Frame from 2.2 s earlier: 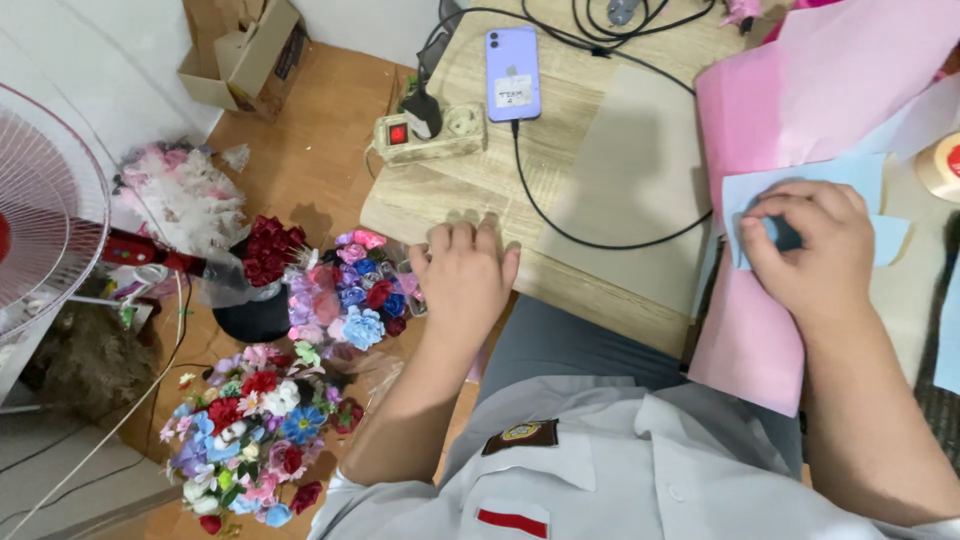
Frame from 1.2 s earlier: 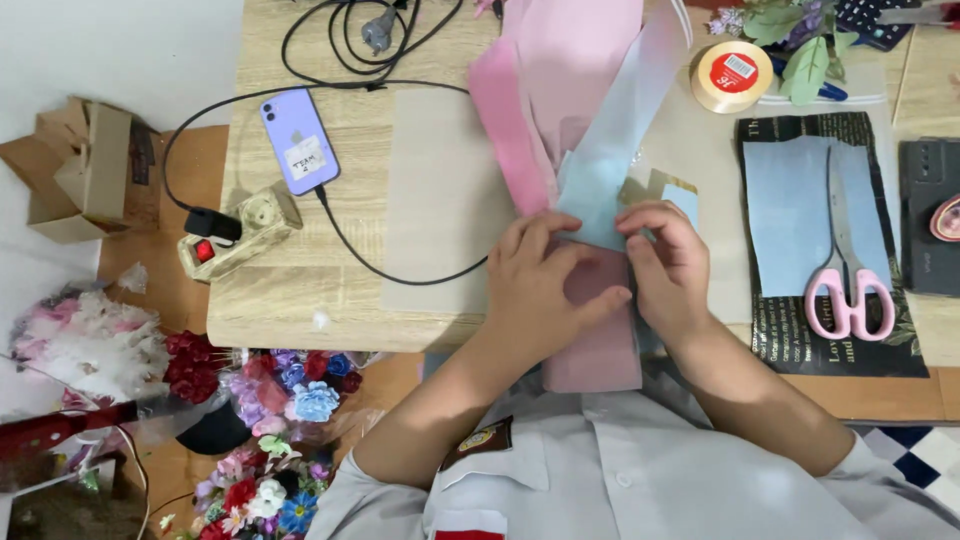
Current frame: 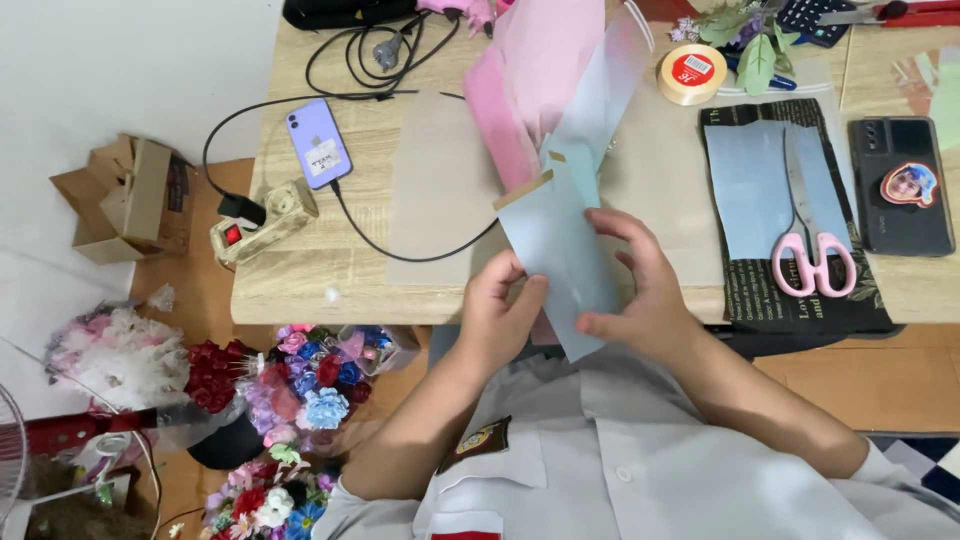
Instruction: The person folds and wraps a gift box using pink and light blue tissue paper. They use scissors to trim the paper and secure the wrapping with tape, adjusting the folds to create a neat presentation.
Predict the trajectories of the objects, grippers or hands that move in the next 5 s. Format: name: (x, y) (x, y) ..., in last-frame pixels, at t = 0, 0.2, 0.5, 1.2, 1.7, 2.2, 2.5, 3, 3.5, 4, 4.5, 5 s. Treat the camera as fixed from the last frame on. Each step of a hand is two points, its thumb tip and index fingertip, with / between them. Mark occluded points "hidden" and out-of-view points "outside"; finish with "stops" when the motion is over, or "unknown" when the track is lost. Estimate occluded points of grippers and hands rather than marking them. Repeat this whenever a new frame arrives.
light blue paper sheet with gold edge: (558, 255) (548, 286) (532, 298) (588, 351) (586, 340) (595, 339) (596, 335) (592, 335) (587, 331) (589, 326) (588, 325) (581, 334)
left hand: (546, 279)/(550, 276) (547, 314)/(551, 312) (526, 353)/(526, 368) (563, 397)/(566, 391) (573, 399)/(574, 393) (572, 401)/(569, 397) (569, 398)/(567, 396) (567, 395)/(563, 396) (562, 390)/(558, 393) (562, 387)/(559, 389) (561, 387)/(556, 390) (554, 383)/(547, 387)
right hand: (572, 324)/(603, 212) (544, 361)/(571, 260) (559, 367)/(561, 358) (576, 405)/(574, 400) (588, 389)/(584, 397) (592, 388)/(591, 398) (591, 388)/(589, 395) (592, 384)/(590, 389) (590, 380)/(590, 387) (592, 380)/(592, 384) (593, 377)/(593, 384) (600, 368)/(602, 379)

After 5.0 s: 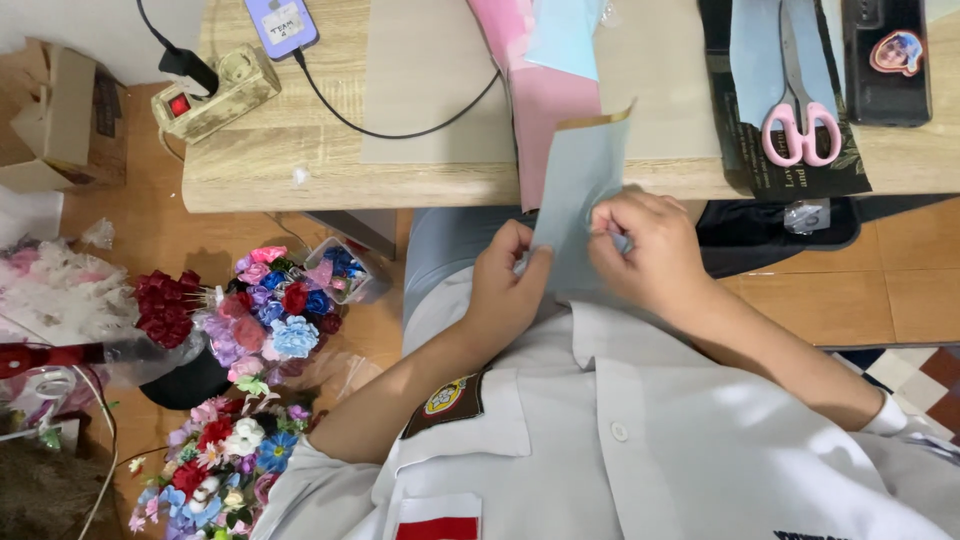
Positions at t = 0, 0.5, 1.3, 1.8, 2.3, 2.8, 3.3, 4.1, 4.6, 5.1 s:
light blue paper sheet with gold edge: (578, 195) (560, 195) (536, 191) (526, 202) (545, 221) (550, 225) (555, 230) (538, 276) (546, 270) (547, 279)
left hand: (547, 250)/(541, 255) (527, 238)/(528, 231) (561, 249)/(558, 238) (549, 246)/(540, 251) (543, 242)/(535, 250) (538, 240)/(531, 248) (535, 237)/(532, 242) (506, 217)/(511, 221) (526, 223)/(534, 233) (535, 230)/(534, 241)
right hand: (597, 230)/(599, 238) (599, 227)/(594, 224) (579, 246)/(582, 247) (583, 247)/(585, 253) (584, 242)/(591, 260) (582, 248)/(587, 264) (581, 253)/(587, 266) (579, 270)/(564, 278) (561, 245)/(551, 226) (560, 246)/(556, 245)

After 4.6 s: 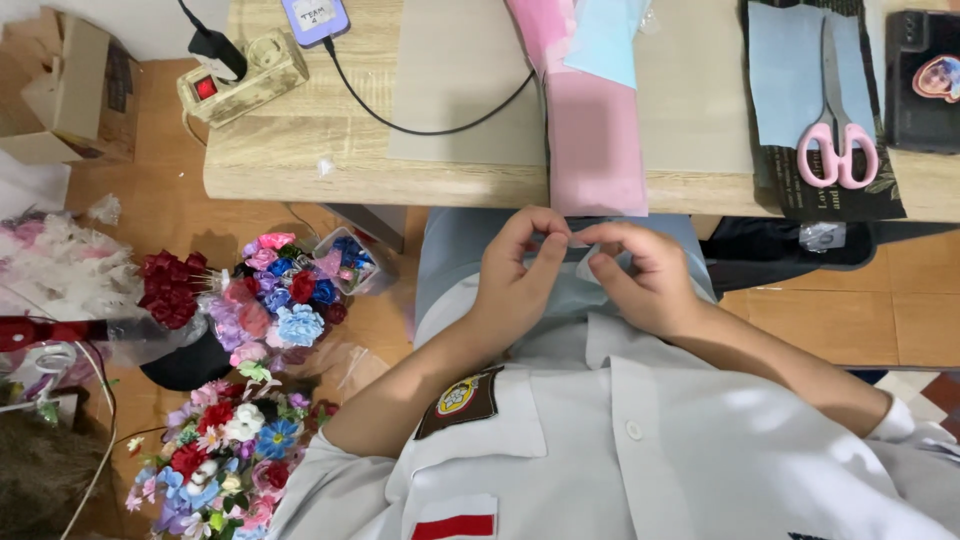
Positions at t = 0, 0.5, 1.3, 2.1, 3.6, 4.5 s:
left hand: (560, 229)/(566, 240) (568, 237)/(566, 248) (583, 253)/(583, 262) (589, 258)/(588, 253) (589, 266)/(577, 254) (586, 262)/(583, 260)
right hand: (591, 253)/(581, 232) (588, 253)/(585, 252) (591, 267)/(590, 265) (593, 258)/(595, 255) stops

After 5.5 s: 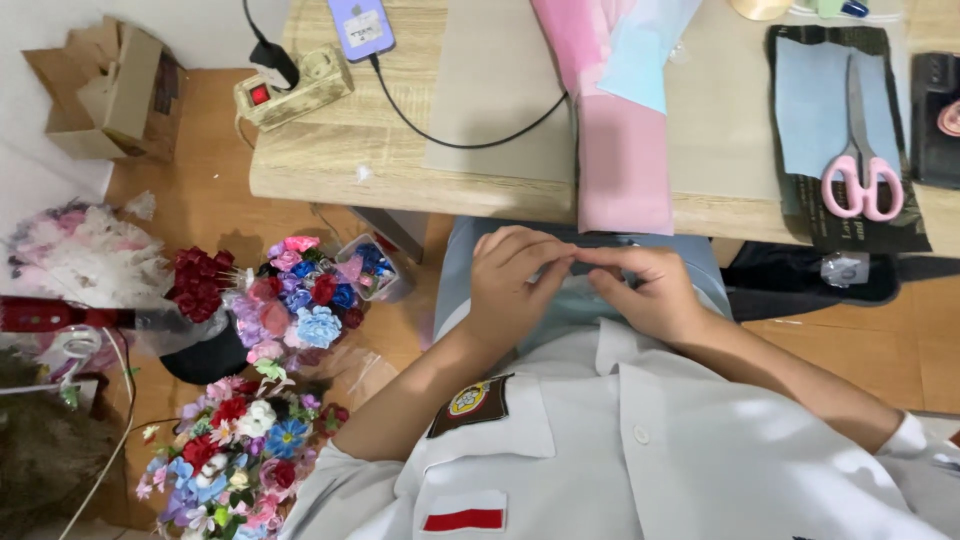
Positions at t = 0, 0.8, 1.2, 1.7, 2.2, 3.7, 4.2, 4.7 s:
light blue paper sheet with gold edge: (578, 297) (496, 295) (488, 294) (500, 302) (555, 297) (629, 194) (628, 199) (693, 183)
left hand: (574, 251)/(575, 244) (359, 175)/(360, 171) (372, 177)/(366, 168) (391, 174)/(366, 144) (557, 281)/(556, 275) (516, 223)/(498, 169) (533, 231)/(548, 175) (586, 224)/(515, 119)
right hand: (589, 277)/(581, 256) (525, 261)/(514, 261) (513, 260)/(504, 261) (525, 264)/(518, 263) (597, 253)/(593, 233) (830, 261)/(860, 143) (709, 247)/(713, 199) (755, 246)/(780, 175)

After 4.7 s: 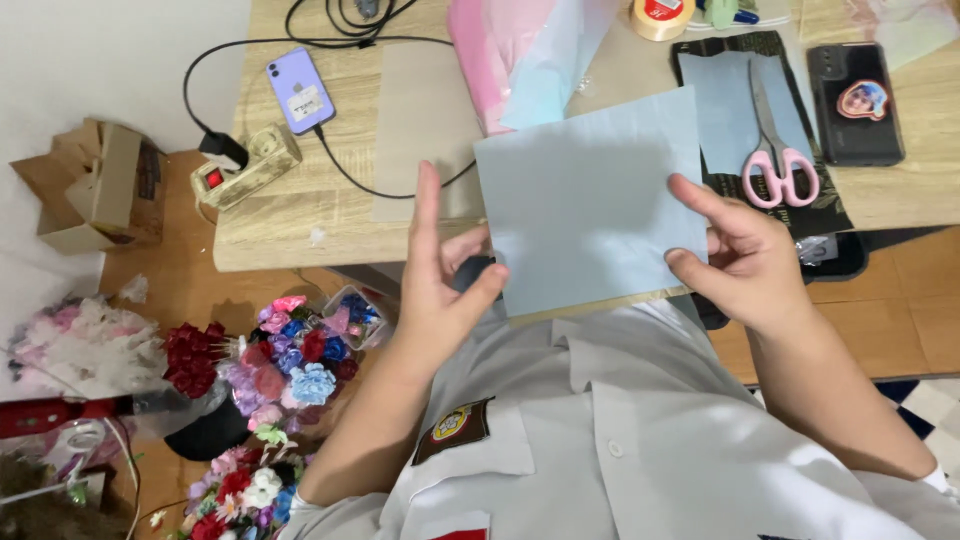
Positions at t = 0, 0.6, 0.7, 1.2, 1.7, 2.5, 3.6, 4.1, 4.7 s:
light blue paper sheet with gold edge: (593, 206) (644, 84) (651, 63) (753, 115) (717, 123) (715, 56) outside (766, 70) (693, 161)
light blue paper sheet: (732, 112) (732, 112) (732, 112) (732, 112) (732, 112) (732, 112) (732, 112) (881, 56) (777, 99)
pink-handled scissors: (771, 141) (771, 141) (771, 141) (775, 150) (780, 159) (780, 135) (793, 122) outside (844, 107)
left hand: (492, 261)/(415, 175) (579, 159)/(608, 111) (583, 127)/(613, 80) (726, 64)/(729, 67) (700, 114)/(694, 86) (678, 26)/(679, 26) outside (729, 5)/(725, 13) (726, 112)/(719, 68)
right hand: (672, 252)/(679, 184) (796, 199)/(813, 158) (785, 195)/(793, 167) (767, 202)/(778, 193) (767, 195)/(776, 168) (772, 162)/(798, 143) (785, 149)/(803, 121) (891, 102)/(939, 83) (840, 146)/(861, 108)

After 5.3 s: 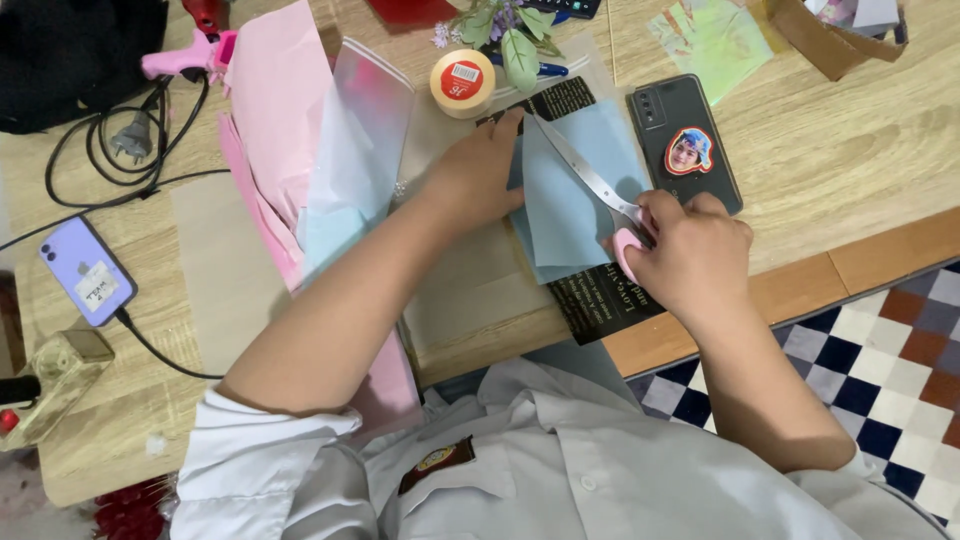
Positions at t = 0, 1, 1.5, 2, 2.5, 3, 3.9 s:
pink and blue wrapped bouquet: (318, 202) (318, 202) (318, 202) (318, 202) (318, 242) (359, 274) (348, 292)
light blue paper sheet with gold edge: (528, 240) (522, 205) (497, 171) (508, 187) (508, 187) (508, 187) hidden
light blue paper sheet: (582, 187) (570, 198) stops
pink-handled scissors: (622, 210) (596, 214) (583, 218) (548, 233) (543, 260) stops
left hand: (521, 195)/(513, 120) (522, 215)/(514, 177) (511, 255)/(512, 196) (319, 373)/(269, 327) (384, 418)/(306, 368) (431, 440)/(363, 405) (311, 395)/(293, 358)
right hand: (625, 253)/(641, 208) (601, 242)/(622, 204) (595, 255)/(615, 224) (536, 257)/(546, 240) (404, 361)/(407, 304) (405, 376)/(420, 305) (414, 395)/(428, 314)

